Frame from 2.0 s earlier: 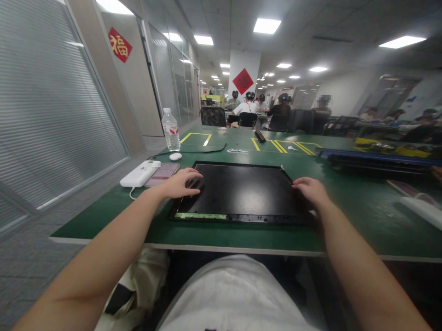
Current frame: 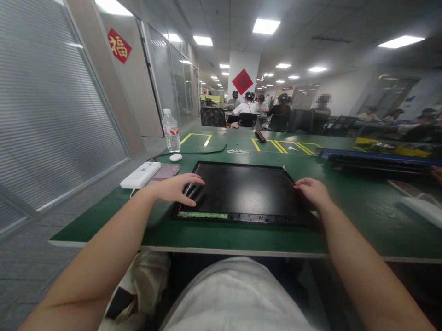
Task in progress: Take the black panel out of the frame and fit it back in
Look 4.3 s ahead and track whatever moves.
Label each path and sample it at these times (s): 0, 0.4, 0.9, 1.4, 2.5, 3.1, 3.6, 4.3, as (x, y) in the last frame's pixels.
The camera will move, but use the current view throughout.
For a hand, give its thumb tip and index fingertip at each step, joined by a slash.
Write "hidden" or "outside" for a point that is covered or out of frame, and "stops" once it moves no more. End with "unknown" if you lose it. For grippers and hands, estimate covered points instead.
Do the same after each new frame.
left hand: (195, 204)/(205, 186) (190, 184)/(196, 183) (189, 183)/(196, 180) (191, 183)/(197, 179) (193, 206)/(207, 185) (192, 184)/(194, 178) (189, 185)/(195, 182) (188, 186)/(195, 182)
right hand: (297, 187)/(295, 185) (298, 187)/(295, 186) (298, 187)/(295, 186) (299, 187)/(295, 186) (298, 187)/(295, 186) (301, 190)/(296, 186) (300, 196)/(293, 191) (298, 195)/(293, 189)

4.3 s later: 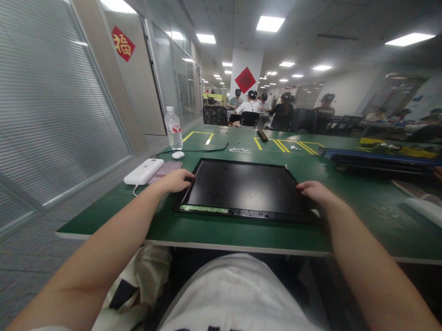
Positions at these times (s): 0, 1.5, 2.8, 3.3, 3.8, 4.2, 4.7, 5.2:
flat black panel: (244, 185) (244, 180) (241, 185) (242, 182) (242, 181) (242, 178) (242, 174) (250, 168)
left hand: (190, 183)/(196, 180) (193, 174)/(195, 163) unknown
right hand: (299, 194)/(294, 188) (301, 193)/(294, 185) (301, 189)/(294, 183) (299, 189)/(293, 184) (299, 190)/(293, 184) (299, 185)/(295, 181) (296, 181)/(295, 182) (311, 169)/(308, 166)

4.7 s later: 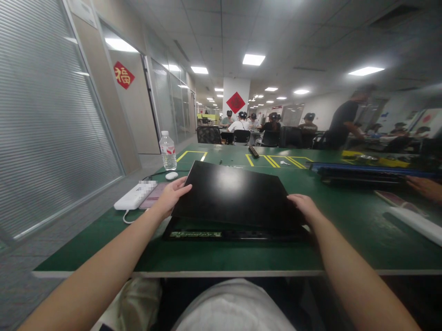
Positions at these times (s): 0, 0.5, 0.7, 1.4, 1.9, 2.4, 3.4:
flat black panel: (235, 193) (242, 187) (245, 191) (281, 186) (304, 183) (308, 183) (302, 185)
left hand: (195, 186)/(194, 178) (187, 180)/(188, 177) (191, 182)/(192, 182) (195, 203)/(196, 197) (195, 204)/(197, 198) (195, 204)/(197, 199) (187, 206)/(196, 198)
right hand: (287, 197)/(286, 197) (298, 185)/(295, 182) (298, 190)/(298, 191) unknown

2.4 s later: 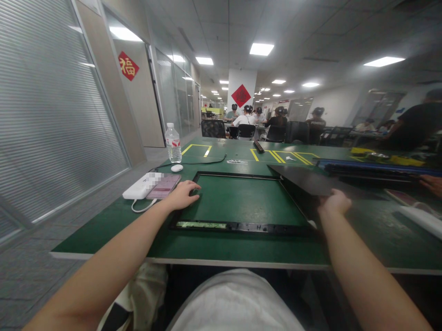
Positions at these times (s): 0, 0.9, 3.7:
flat black panel: (315, 179) (308, 181) (242, 185)
left hand: (200, 196)/(202, 191) (192, 198)/(201, 190) (195, 181)/(199, 176)
right hand: (330, 191)/(339, 191) (318, 194)/(322, 189) unknown

